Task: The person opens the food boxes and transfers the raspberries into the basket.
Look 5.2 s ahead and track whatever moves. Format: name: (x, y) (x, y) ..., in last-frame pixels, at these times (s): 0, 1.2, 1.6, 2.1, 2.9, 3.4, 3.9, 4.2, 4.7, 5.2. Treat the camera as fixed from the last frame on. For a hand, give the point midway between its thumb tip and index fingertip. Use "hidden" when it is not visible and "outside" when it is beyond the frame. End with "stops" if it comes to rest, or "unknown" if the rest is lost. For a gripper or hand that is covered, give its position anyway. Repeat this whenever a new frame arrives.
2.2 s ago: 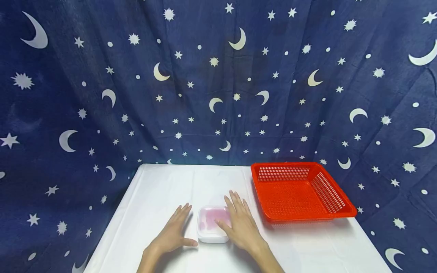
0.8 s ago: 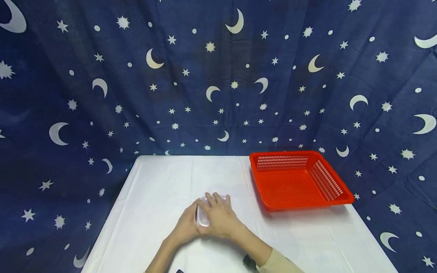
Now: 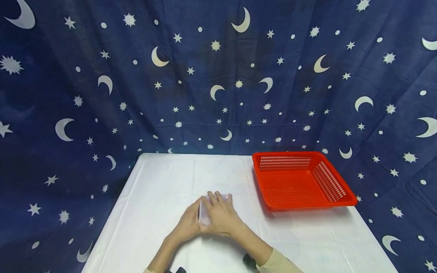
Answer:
clear plastic lid: (214, 209) (215, 208) (215, 208) (216, 207) (216, 205) (216, 203) (223, 186) (228, 179) (221, 181) (218, 180)
right hand: (200, 212) (202, 210) (202, 210) (203, 210) (203, 209) (204, 205) (219, 177) (230, 167) (228, 168) (227, 174)

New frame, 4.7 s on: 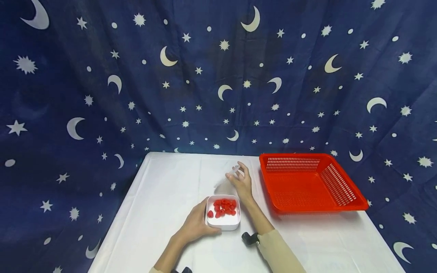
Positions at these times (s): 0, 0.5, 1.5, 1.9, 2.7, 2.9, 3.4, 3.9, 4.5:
right hand: (234, 169) (234, 175) (237, 179) (231, 177) (212, 217) stops

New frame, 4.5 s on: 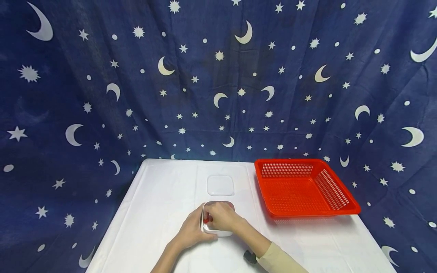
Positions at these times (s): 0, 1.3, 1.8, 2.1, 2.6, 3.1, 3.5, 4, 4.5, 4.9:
red raspberry: (206, 221) (215, 198) (234, 176) (245, 167) (264, 159) (287, 159) (290, 168) (289, 175) (286, 180) (286, 181)
right hand: (207, 223) (217, 201) (235, 178) (247, 169) (267, 159) (290, 159) (294, 170) (293, 178) (290, 182) (290, 182)

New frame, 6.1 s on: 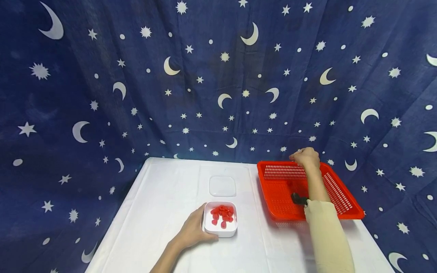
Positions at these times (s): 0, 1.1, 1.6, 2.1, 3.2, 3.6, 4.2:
red raspberry: (223, 224) (223, 224) hidden hidden (222, 224) (221, 222) (220, 210)
right hand: (295, 159) (241, 177) (218, 218) (218, 221) (224, 224) (223, 225) (219, 216)

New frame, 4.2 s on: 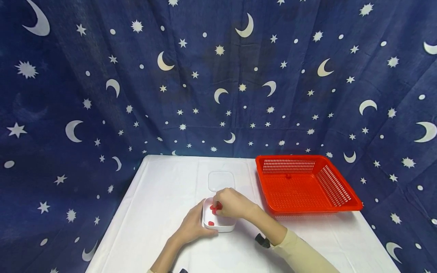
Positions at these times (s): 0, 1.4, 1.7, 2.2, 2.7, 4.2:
red raspberry: (218, 206) (249, 155) (260, 150) (276, 159) hidden (292, 177)
right hand: (217, 211) (250, 156) (261, 152) (277, 161) unknown

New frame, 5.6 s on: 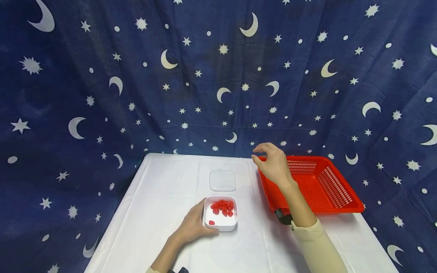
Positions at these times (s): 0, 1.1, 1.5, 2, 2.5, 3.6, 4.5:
red raspberry: (212, 222) (212, 222) (212, 222) (211, 222) (212, 222) (213, 208) (230, 171)
right hand: (255, 155) (215, 216) (214, 222) (213, 224) (212, 224) (213, 211) (231, 173)

